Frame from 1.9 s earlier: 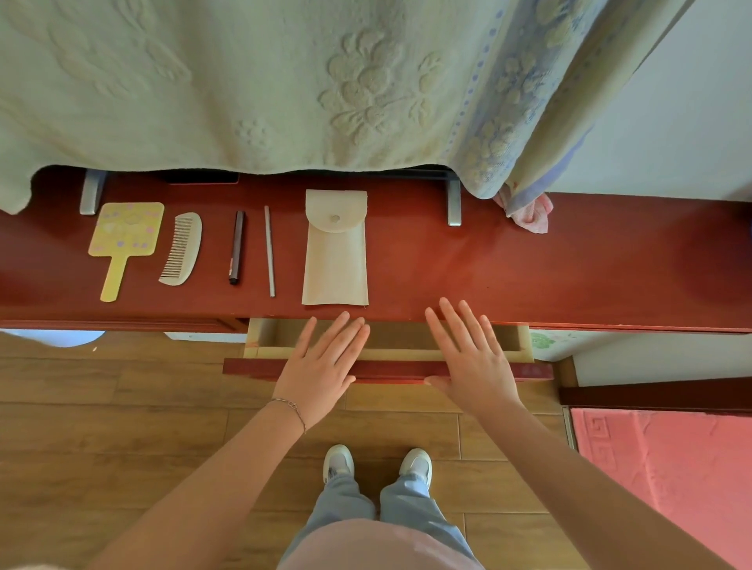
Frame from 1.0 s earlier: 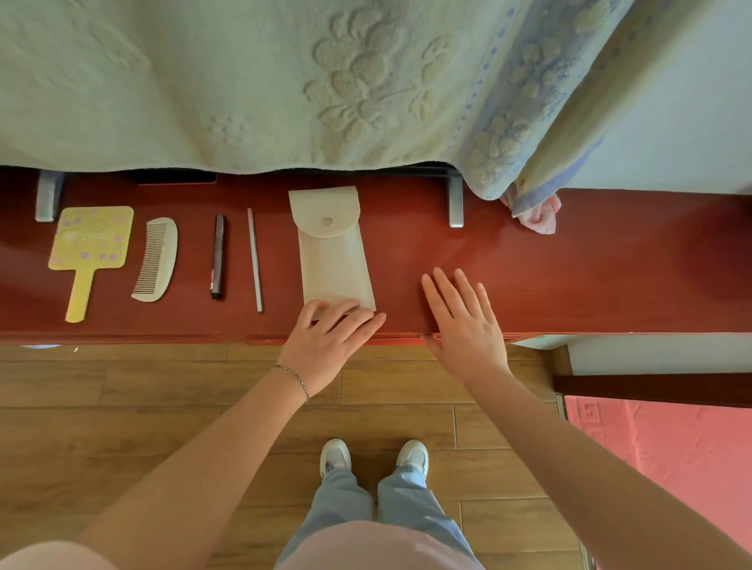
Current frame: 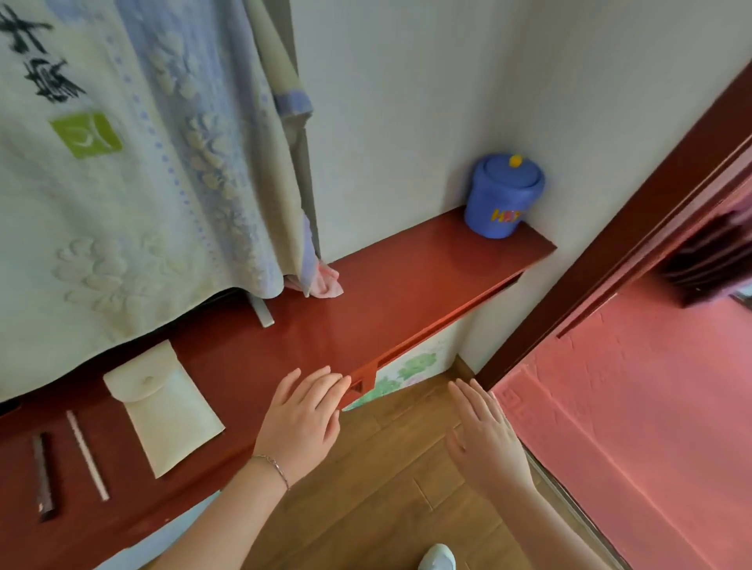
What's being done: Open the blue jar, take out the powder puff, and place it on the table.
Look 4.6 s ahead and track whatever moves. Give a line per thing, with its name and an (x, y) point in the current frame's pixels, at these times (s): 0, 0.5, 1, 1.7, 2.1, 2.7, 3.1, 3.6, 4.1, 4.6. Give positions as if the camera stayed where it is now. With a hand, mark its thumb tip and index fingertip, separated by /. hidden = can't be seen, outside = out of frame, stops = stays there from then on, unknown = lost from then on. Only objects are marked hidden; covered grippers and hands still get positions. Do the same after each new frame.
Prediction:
blue lid with yellow knob: (513, 170) (513, 170) (513, 170) (513, 170) (513, 170) (505, 176) (520, 147) (555, 124) (562, 134) (554, 129)
left hand: (336, 412)/(348, 388) (421, 399)/(430, 365) (485, 334)/(489, 315) (497, 202)/(497, 193) (499, 178)/(493, 172) (489, 180)/(480, 177) (484, 180)/(475, 179) (515, 180)/(510, 181) (512, 184)/(509, 198) (515, 164)/(522, 162)
right hand: (451, 425)/(451, 377) (527, 372)/(526, 332) (562, 326)/(562, 294) (544, 219)/(545, 195) (523, 186)/(533, 161) (512, 168)/(509, 164) (531, 134)/(526, 136) (573, 109)/(567, 108) (579, 123)/(575, 116) (570, 117)/(564, 111)

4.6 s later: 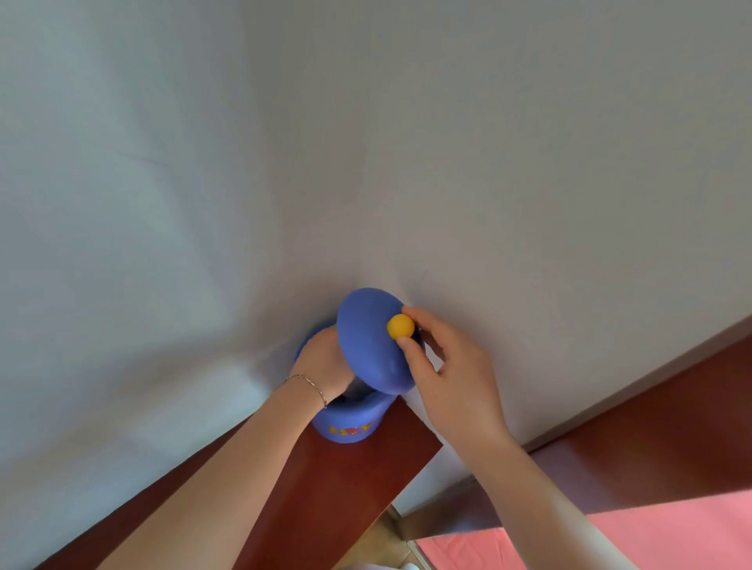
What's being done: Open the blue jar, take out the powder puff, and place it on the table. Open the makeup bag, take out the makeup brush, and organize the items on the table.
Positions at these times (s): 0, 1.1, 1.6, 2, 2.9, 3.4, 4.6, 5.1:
blue lid with yellow knob: (381, 341) (345, 364) (342, 367) (341, 369) (339, 367) (338, 367) (320, 395) hidden
round white powder puff case: hidden (216, 491) (220, 515) (220, 519) (224, 526) (225, 524) (231, 511) (231, 511)
left hand: (355, 349)/(354, 363) (192, 464)/(204, 457) (190, 491)/(204, 482) (190, 491)/(202, 480) (194, 505)/(206, 482) (197, 504)/(207, 479) outside outside
right hand: (399, 330)/(394, 310) (356, 354)/(357, 341) (352, 360)/(353, 343) (352, 364)/(355, 347) (349, 359)/(355, 344) (353, 362)/(355, 344) outside outside

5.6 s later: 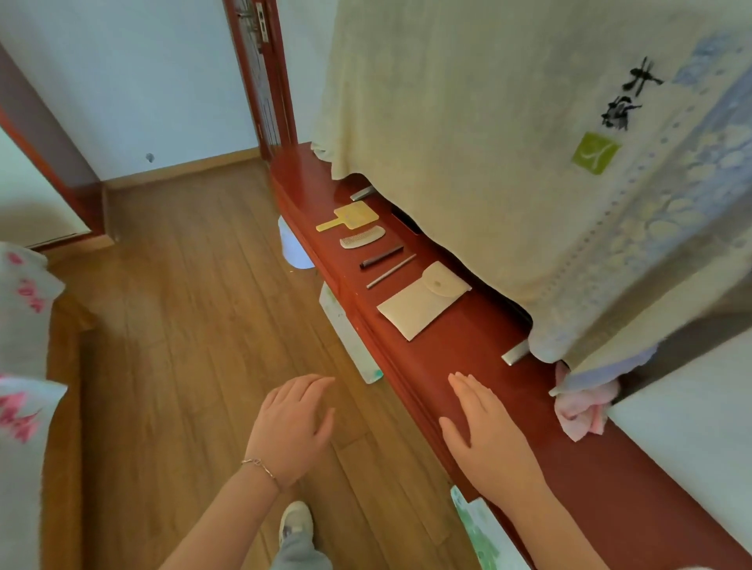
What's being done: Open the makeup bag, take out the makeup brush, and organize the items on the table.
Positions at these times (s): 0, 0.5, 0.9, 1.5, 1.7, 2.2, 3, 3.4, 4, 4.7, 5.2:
dark eyebrow pencil: (381, 257) (381, 257) (381, 257) (381, 257) (381, 257) (390, 259) (385, 241) (382, 240) (374, 249) (386, 268) (389, 276)
short dark pencil cap: (395, 250) (395, 250) (395, 250) (395, 250) (395, 250) (401, 254) (396, 225) (391, 220) (410, 222) (408, 238) (407, 239)
left hand: (331, 412)/(333, 391) (267, 315)/(277, 308) (312, 295)/(322, 286) (369, 257)/(376, 250) (382, 254)/(386, 248) (387, 258)/(388, 255) (377, 233)/(379, 235) (373, 230)/(375, 232) (365, 235)/(364, 235) (378, 246)/(378, 244) (379, 253)/(380, 248)
right hand: (441, 414)/(447, 369) (370, 325)/(391, 297) (386, 307)/(406, 284) (389, 270)/(405, 255) (386, 265)/(405, 252) (384, 241)/(405, 236) (387, 224)/(384, 230) (385, 220)/(377, 223) (404, 229)/(398, 230) (409, 239)/(416, 242) (418, 237)/(423, 244)

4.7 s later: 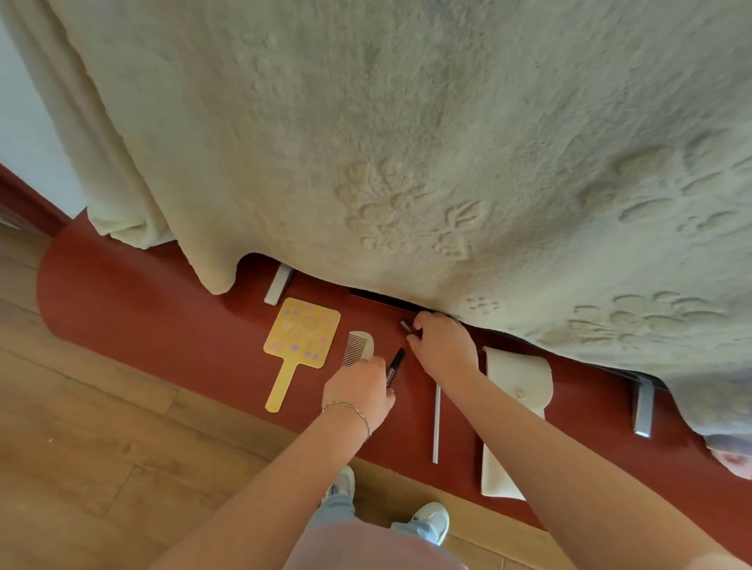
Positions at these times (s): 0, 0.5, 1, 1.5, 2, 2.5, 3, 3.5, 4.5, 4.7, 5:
thin silver makeup pencil: (437, 417) (437, 417) (445, 411) (445, 420) (451, 392) (452, 392) (432, 424) (433, 408) (437, 391) (432, 389) (441, 400)
slim silver pencil cap: hidden hidden (444, 358) (452, 371) (463, 358) (466, 351) (501, 343) (455, 343) (461, 345) stops
left hand: (390, 379)/(378, 366) (396, 385)/(382, 368) (409, 387)/(391, 369) (430, 419)/(418, 407) (452, 405)/(435, 398) (449, 397)/(434, 395) (428, 436)/(414, 444) (431, 409)/(406, 419) (440, 396)/(412, 403) (442, 398)/(409, 398) (450, 404)/(413, 403)
right hand: (411, 329)/(416, 322) (432, 327)/(439, 327) (445, 361)/(449, 366) (449, 375)/(463, 373) (458, 366)/(456, 379) (464, 355)/(455, 366) (500, 345)/(490, 353) (460, 342)/(463, 347) (503, 358)/(491, 351) (520, 397)/(516, 350) (509, 414)/(513, 358)

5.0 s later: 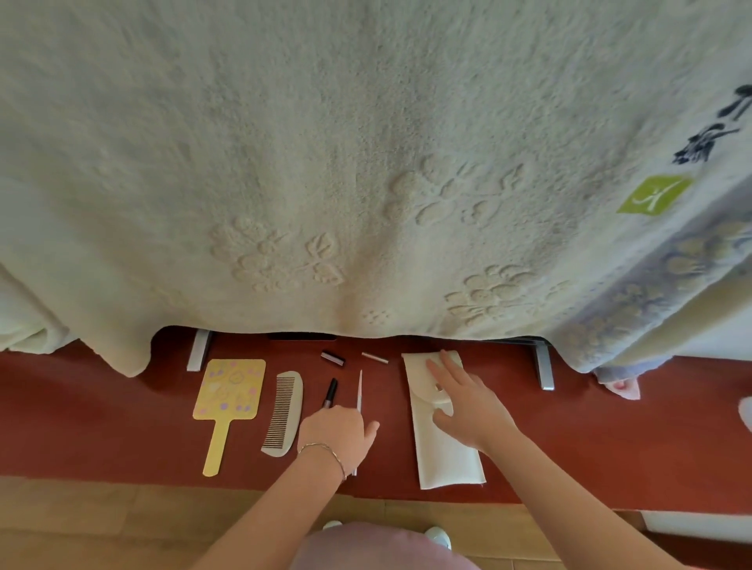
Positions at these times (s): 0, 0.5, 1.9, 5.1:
cream makeup pouch: (438, 418) (438, 443) (432, 470) (392, 456)
left hand: (377, 413)/(349, 423) (415, 430)/(408, 407) (438, 464)/(453, 443) (359, 433)/(335, 424)
right hand: (433, 406)/(426, 356) (459, 433)/(451, 422) (490, 370)/(511, 347) (449, 370)/(445, 373)

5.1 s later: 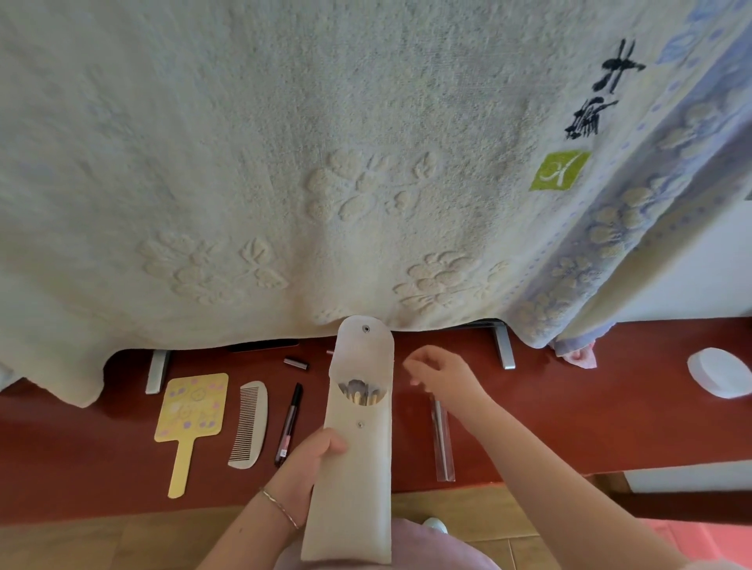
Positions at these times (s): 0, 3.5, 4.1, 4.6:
cream makeup pouch: (355, 452) (359, 471) (365, 461) (383, 453)
slimmer makeup brush in clear sleeve: hidden (470, 411) (462, 418) (463, 428)
left hand: (324, 435)/(302, 429) (345, 455)/(333, 433) (341, 436)/(324, 431) (357, 442)/(346, 447)
right hand: (407, 361)/(403, 365) (466, 353)/(458, 350) (451, 361)/(449, 350) (413, 338)/(416, 326)

